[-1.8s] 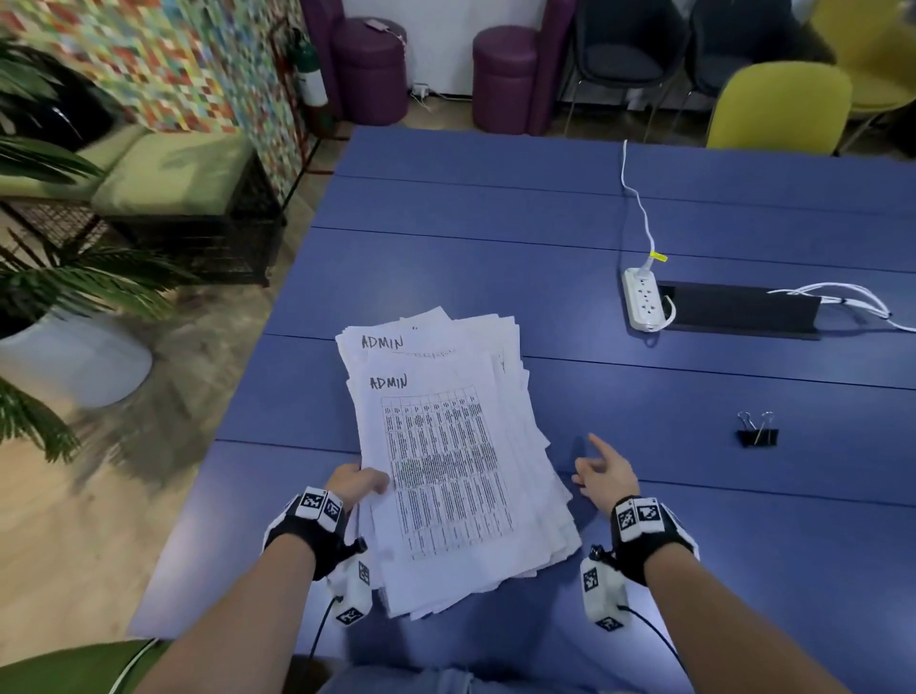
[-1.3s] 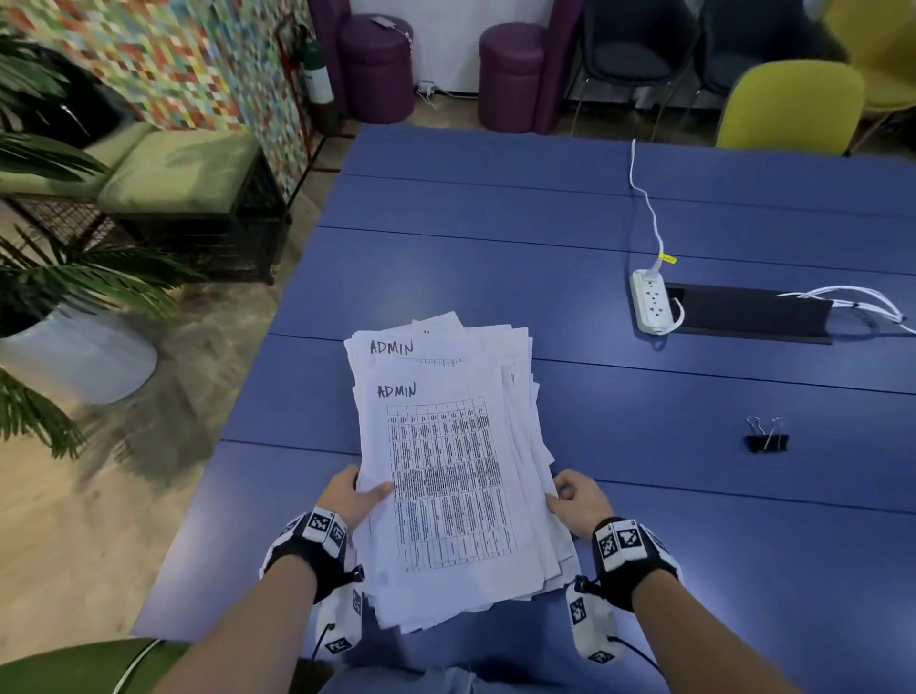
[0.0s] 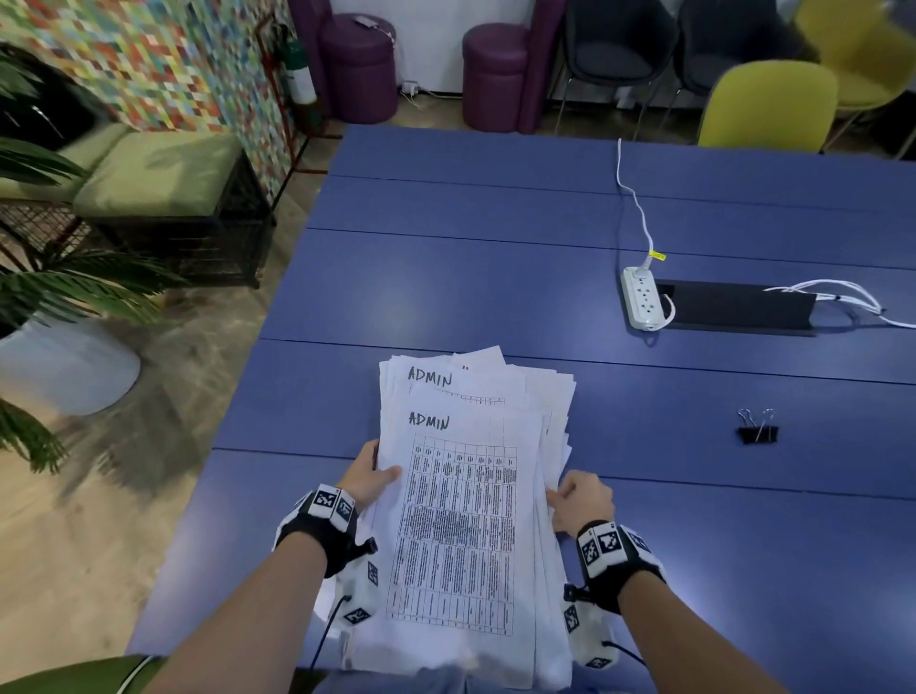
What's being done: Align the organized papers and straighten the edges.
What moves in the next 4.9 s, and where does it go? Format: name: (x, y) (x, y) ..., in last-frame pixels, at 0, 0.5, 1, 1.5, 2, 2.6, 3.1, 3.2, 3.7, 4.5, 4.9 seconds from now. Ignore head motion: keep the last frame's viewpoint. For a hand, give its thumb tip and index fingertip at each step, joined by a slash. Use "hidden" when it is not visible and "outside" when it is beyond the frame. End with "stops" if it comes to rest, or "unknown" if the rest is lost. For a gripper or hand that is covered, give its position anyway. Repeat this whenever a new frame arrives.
stack of white printed papers marked ADMIN: (465, 522) (460, 508) (503, 313) (499, 318) (517, 315) (511, 340) (537, 271) (515, 318) (506, 315) (513, 333) (507, 328)
left hand: (397, 469)/(387, 447) (401, 469)/(401, 437) (433, 332)/(426, 315) (439, 270)/(401, 262) (411, 198)/(356, 225) (447, 352)/(425, 294) (445, 273)/(422, 259) (455, 305)/(428, 282) (419, 225)/(386, 237) (426, 218)/(429, 221) (385, 231)/(386, 233)
right hand: (551, 493)/(563, 500) (526, 498)/(524, 488) (559, 360)/(572, 341) (547, 363)/(560, 367) (553, 371)/(566, 345) (567, 353)/(579, 336) (584, 318)/(610, 297) (554, 351)/(574, 329) (549, 367)/(552, 332) (559, 374)/(566, 337) (553, 361)/(558, 326)

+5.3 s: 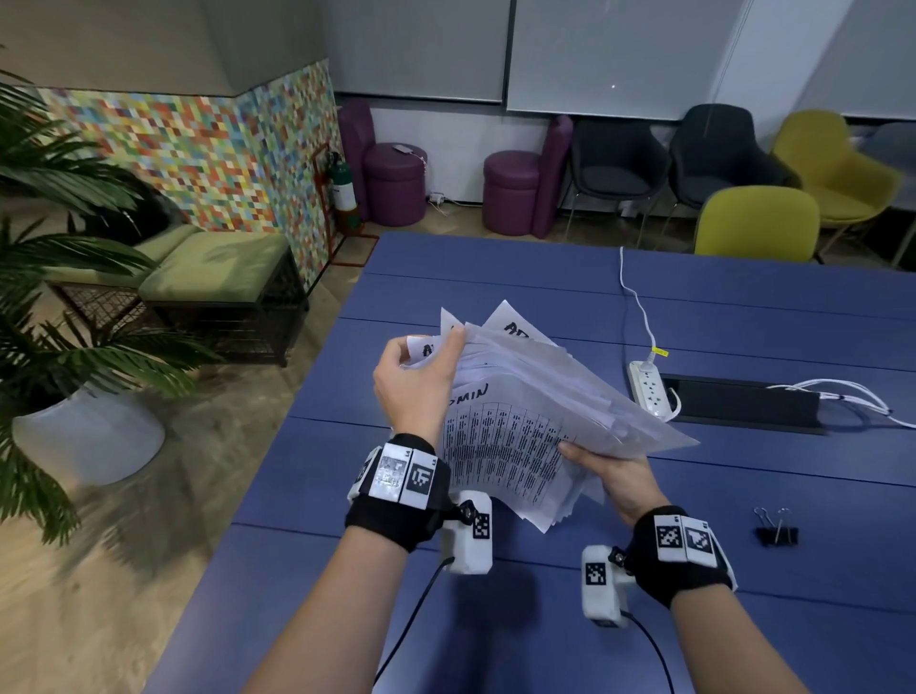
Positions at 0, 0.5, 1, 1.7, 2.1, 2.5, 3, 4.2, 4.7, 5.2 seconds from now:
stack of white printed papers marked ADMIN: (521, 418) (526, 423) (517, 437) (485, 588) (492, 621) (489, 622) (488, 632) (492, 620) (481, 625) (476, 623)
left hand: (459, 325)/(436, 348) (484, 340)/(469, 316) (461, 461)/(418, 396) (425, 528)/(421, 521) (429, 585)/(418, 569) (396, 594)/(412, 564) (405, 583)/(407, 572) (413, 575)/(400, 577) (403, 567)/(397, 577) (391, 577)/(388, 567)
right hand: (567, 457)/(572, 420) (570, 442)/(577, 421) (583, 414)/(604, 411) (546, 551)/(545, 539) (581, 547)/(582, 546) (581, 524)/(580, 519) (597, 549)/(598, 557) (587, 587)/(572, 588) (592, 570)/(584, 581) (567, 615)/(561, 600)

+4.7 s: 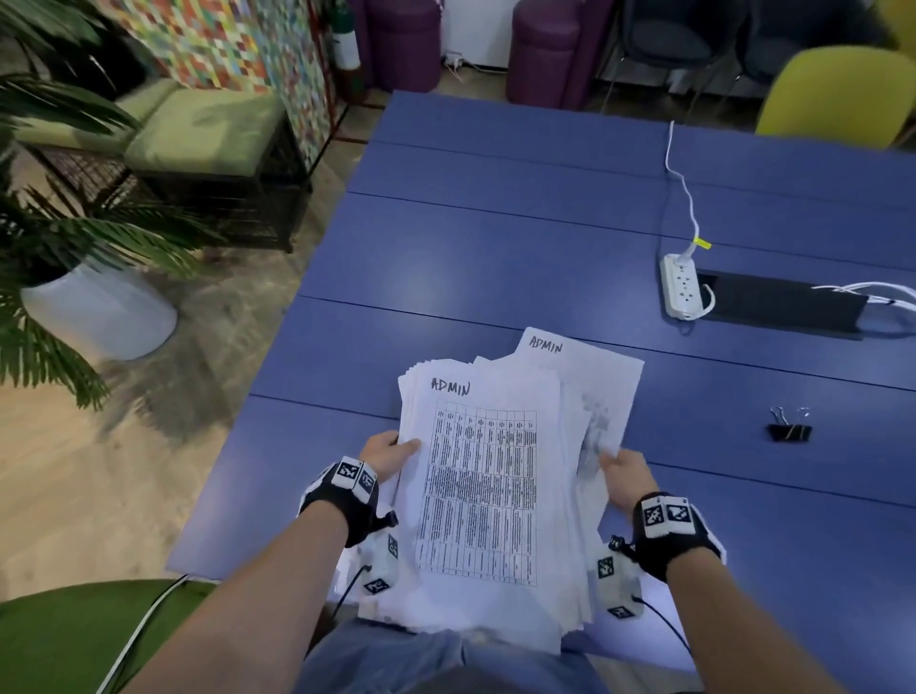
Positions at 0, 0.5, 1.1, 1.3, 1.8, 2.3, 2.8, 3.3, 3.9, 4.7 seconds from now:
stack of white printed papers marked ADMIN: (491, 494) (486, 492) (470, 492) (473, 480) (484, 480) (481, 515) (524, 299) (525, 270) (513, 301) (515, 327)
left hand: (417, 441)/(412, 449) (406, 449)/(403, 441) (424, 452)/(412, 438) (411, 435)/(414, 420) (462, 404)/(470, 398) (389, 483)/(382, 470) (415, 317)/(404, 301) (420, 287)/(409, 277) (414, 304)/(413, 308) (436, 238)/(385, 269)
right hand: (601, 453)/(591, 462) (573, 489)/(568, 477) (527, 506)/(521, 503) (546, 483)/(541, 486) (567, 445)/(574, 437) (561, 504)/(575, 496) (614, 364)/(630, 348) (615, 343)/(627, 323) (598, 362)/(605, 359) (582, 394)/(595, 376)

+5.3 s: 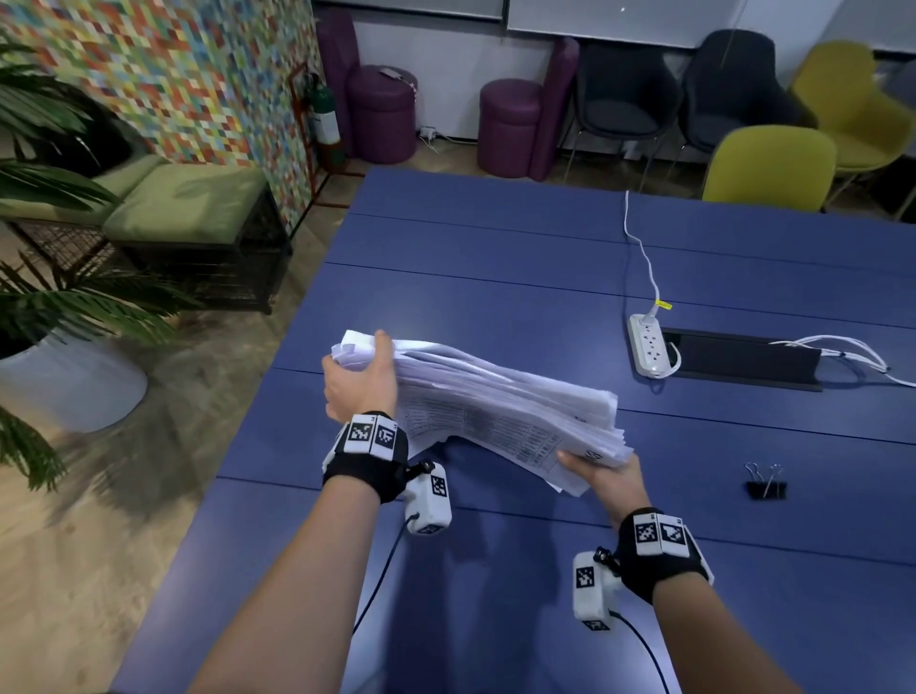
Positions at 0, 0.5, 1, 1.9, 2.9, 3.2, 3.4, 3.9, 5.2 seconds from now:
stack of white printed papers marked ADMIN: (484, 403) (506, 406) (490, 403) (488, 398) (483, 430) (479, 423) (477, 419) (461, 445) (474, 402)
left hand: (379, 328)/(352, 348) (397, 389)/(388, 364) (416, 393)/(397, 376) (396, 360)/(388, 352) (399, 418)/(381, 396) (403, 415)/(385, 393) (404, 413)/(387, 393) (361, 415)/(358, 417) (382, 410)/(368, 393)
right hand: (558, 456)/(568, 435) (578, 429)/(588, 417) (553, 431)/(577, 406) (574, 425)/(602, 376) (560, 449)/(582, 431) (577, 392)/(605, 341) (598, 377)/(584, 366) (575, 452)/(608, 388) (550, 451)/(559, 440)

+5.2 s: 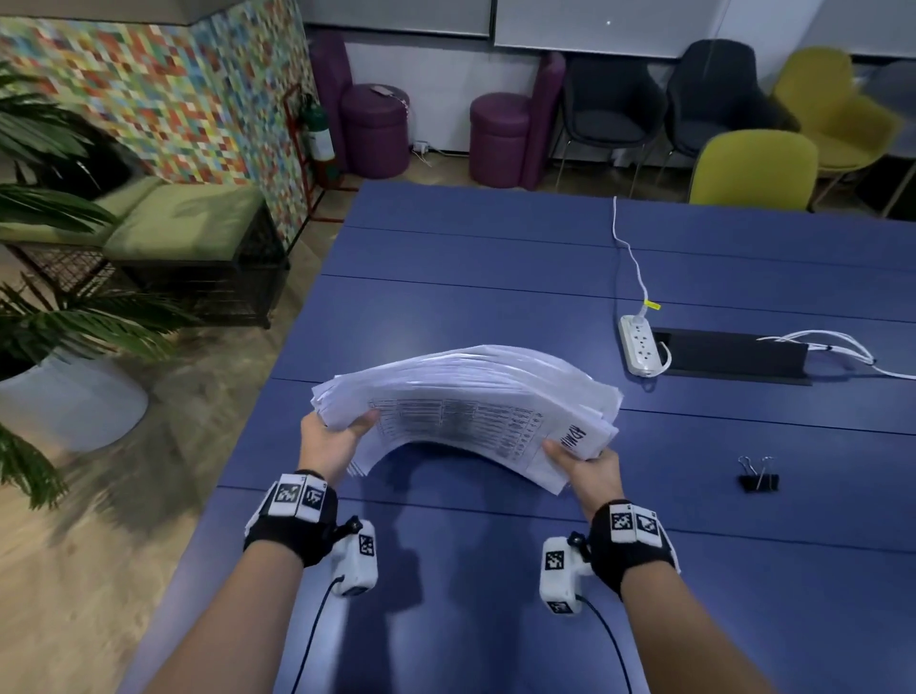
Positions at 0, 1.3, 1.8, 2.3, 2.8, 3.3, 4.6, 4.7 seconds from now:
stack of white printed papers marked ADMIN: (467, 403) (510, 404) (477, 415) (474, 396) (489, 376) (480, 404) (492, 394) (479, 405)
left hand: (378, 413)/(363, 398) (441, 334)/(413, 328) (394, 386)/(395, 388) (420, 390)/(412, 367) (427, 374)/(426, 355) (378, 333)/(397, 359) (434, 409)/(436, 388) (437, 414)/(439, 399)
right hand: (543, 449)/(551, 438) (590, 389)/(589, 369) (549, 408)/(558, 389) (538, 416)/(549, 392) (560, 407)/(574, 372) (550, 404)/(560, 434) (537, 420)/(552, 384) (530, 436)/(542, 403)

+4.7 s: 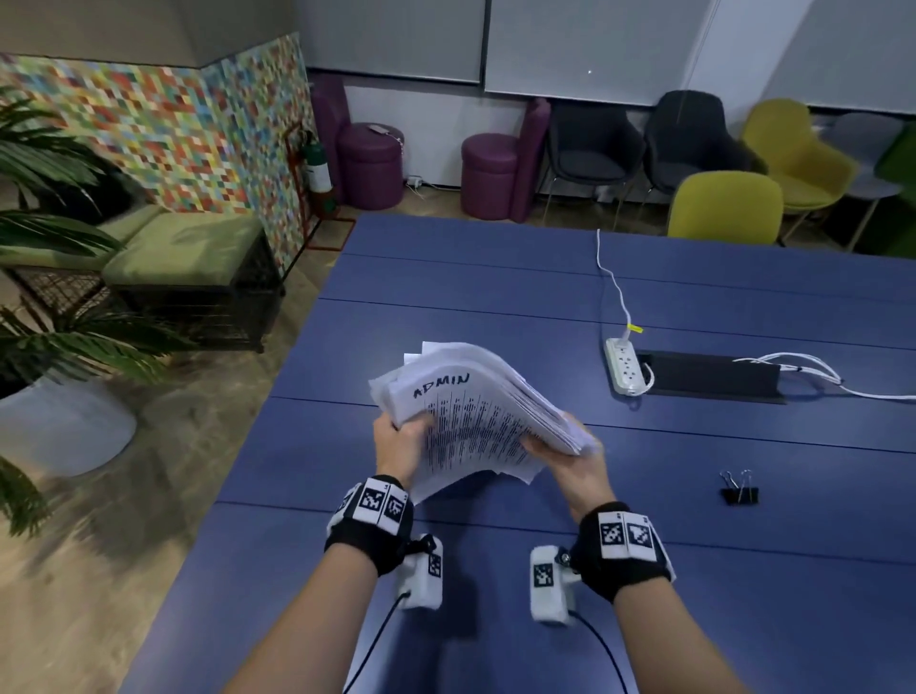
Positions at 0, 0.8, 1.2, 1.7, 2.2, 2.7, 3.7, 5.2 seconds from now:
stack of white printed papers marked ADMIN: (475, 415) (491, 420) (497, 422) (482, 417) (472, 416) (486, 415) (493, 394) (449, 419)
left hand: (437, 423)/(438, 409) (441, 327)/(391, 349) (470, 321)/(402, 341) (414, 343)/(413, 354) (418, 411)/(412, 372) (429, 385)/(416, 345) (443, 327)/(425, 319) (358, 434)/(349, 401)
right hand: (522, 444)/(533, 413) (530, 443)/(546, 399) (532, 450)/(546, 401) (527, 419)/(536, 406) (526, 424)/(540, 381) (534, 412)/(542, 375) (531, 389)/(560, 358) (541, 470)/(548, 447)

